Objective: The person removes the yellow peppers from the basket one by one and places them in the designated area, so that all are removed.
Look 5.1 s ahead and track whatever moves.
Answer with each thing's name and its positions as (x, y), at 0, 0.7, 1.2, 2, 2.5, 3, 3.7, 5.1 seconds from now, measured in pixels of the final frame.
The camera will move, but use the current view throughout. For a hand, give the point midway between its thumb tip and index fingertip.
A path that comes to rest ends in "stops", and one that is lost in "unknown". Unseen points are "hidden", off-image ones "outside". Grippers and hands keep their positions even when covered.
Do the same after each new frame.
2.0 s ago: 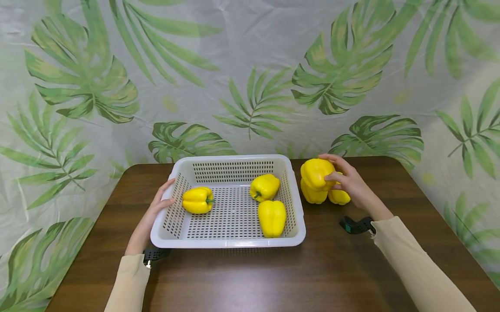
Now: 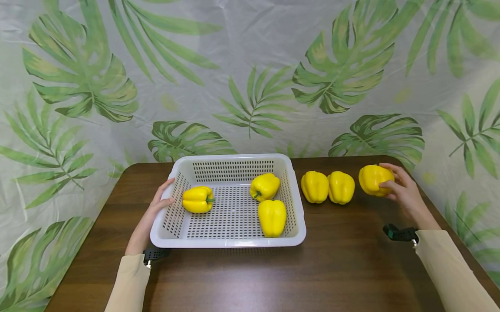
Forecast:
yellow bell pepper: (376, 180) (368, 186) stops
right hand: (381, 172) (370, 178) (369, 178) (377, 169) (349, 167) (321, 173) (288, 182) (265, 205)

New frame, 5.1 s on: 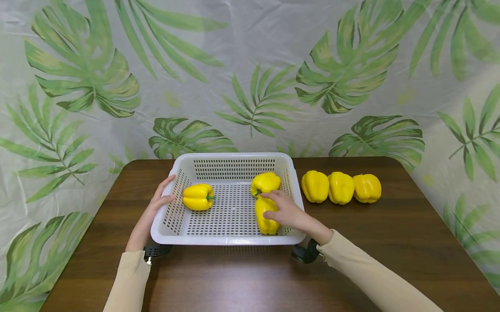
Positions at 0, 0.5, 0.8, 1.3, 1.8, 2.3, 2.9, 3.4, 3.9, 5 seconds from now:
yellow bell pepper: (267, 216) (261, 216) (258, 215) (256, 215) (252, 209) (255, 204) (271, 198) (286, 194) (303, 194) (327, 207)
right hand: (266, 203) (261, 207) (258, 211) (256, 208) (255, 201) (260, 196) (276, 189) (292, 184) (310, 184) (335, 198)

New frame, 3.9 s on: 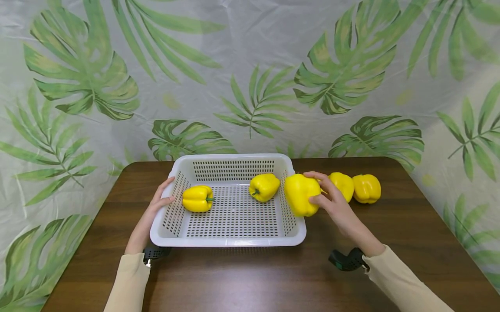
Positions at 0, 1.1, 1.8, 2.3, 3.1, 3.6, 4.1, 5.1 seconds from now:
yellow bell pepper: (302, 195) (327, 208) (326, 218) stops
right hand: (309, 185) (334, 199) (332, 208) (333, 208) (341, 198) (336, 192) (321, 186) (273, 181)

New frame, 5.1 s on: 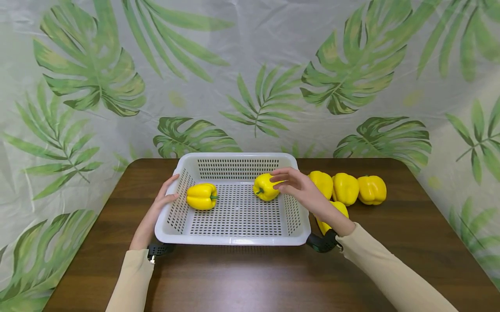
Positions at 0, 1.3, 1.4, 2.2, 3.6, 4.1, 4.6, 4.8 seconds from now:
yellow bell pepper: (202, 197) (202, 197) (202, 197) (202, 197) (200, 198) (208, 200) (212, 199) (214, 199)
right hand: (278, 181) (229, 181) (227, 182) (214, 193) (210, 196) (212, 195) stops

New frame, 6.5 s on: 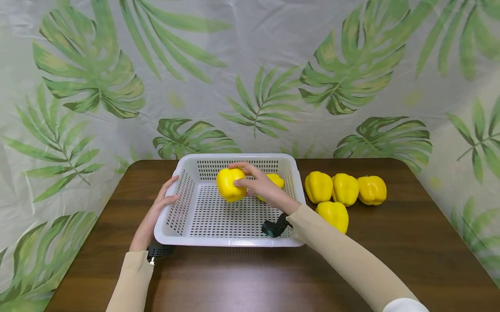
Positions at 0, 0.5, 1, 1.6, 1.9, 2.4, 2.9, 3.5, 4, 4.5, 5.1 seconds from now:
yellow bell pepper: (231, 185) (247, 184) (264, 183) (286, 184) (298, 185) (314, 188) (328, 191) (341, 196) (355, 202) (366, 207) (363, 216)
right hand: (235, 174) (252, 173) (269, 172) (291, 172) (304, 174) (320, 178) (332, 182) (346, 186) (360, 192) (372, 197) (369, 207)

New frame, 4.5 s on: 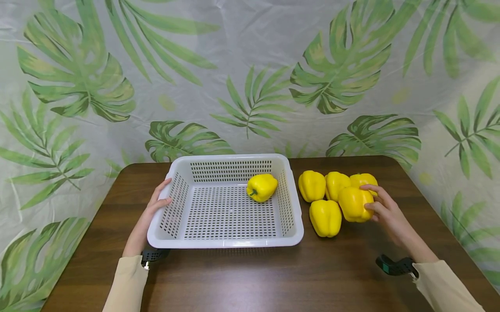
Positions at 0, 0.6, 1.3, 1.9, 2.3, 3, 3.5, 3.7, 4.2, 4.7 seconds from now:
yellow bell pepper: (356, 204) (354, 213) (349, 216) stops
right hand: (364, 195) (361, 204) (354, 206) (360, 195) (353, 186) (317, 177) (293, 170) (285, 169) (270, 166) (262, 169)

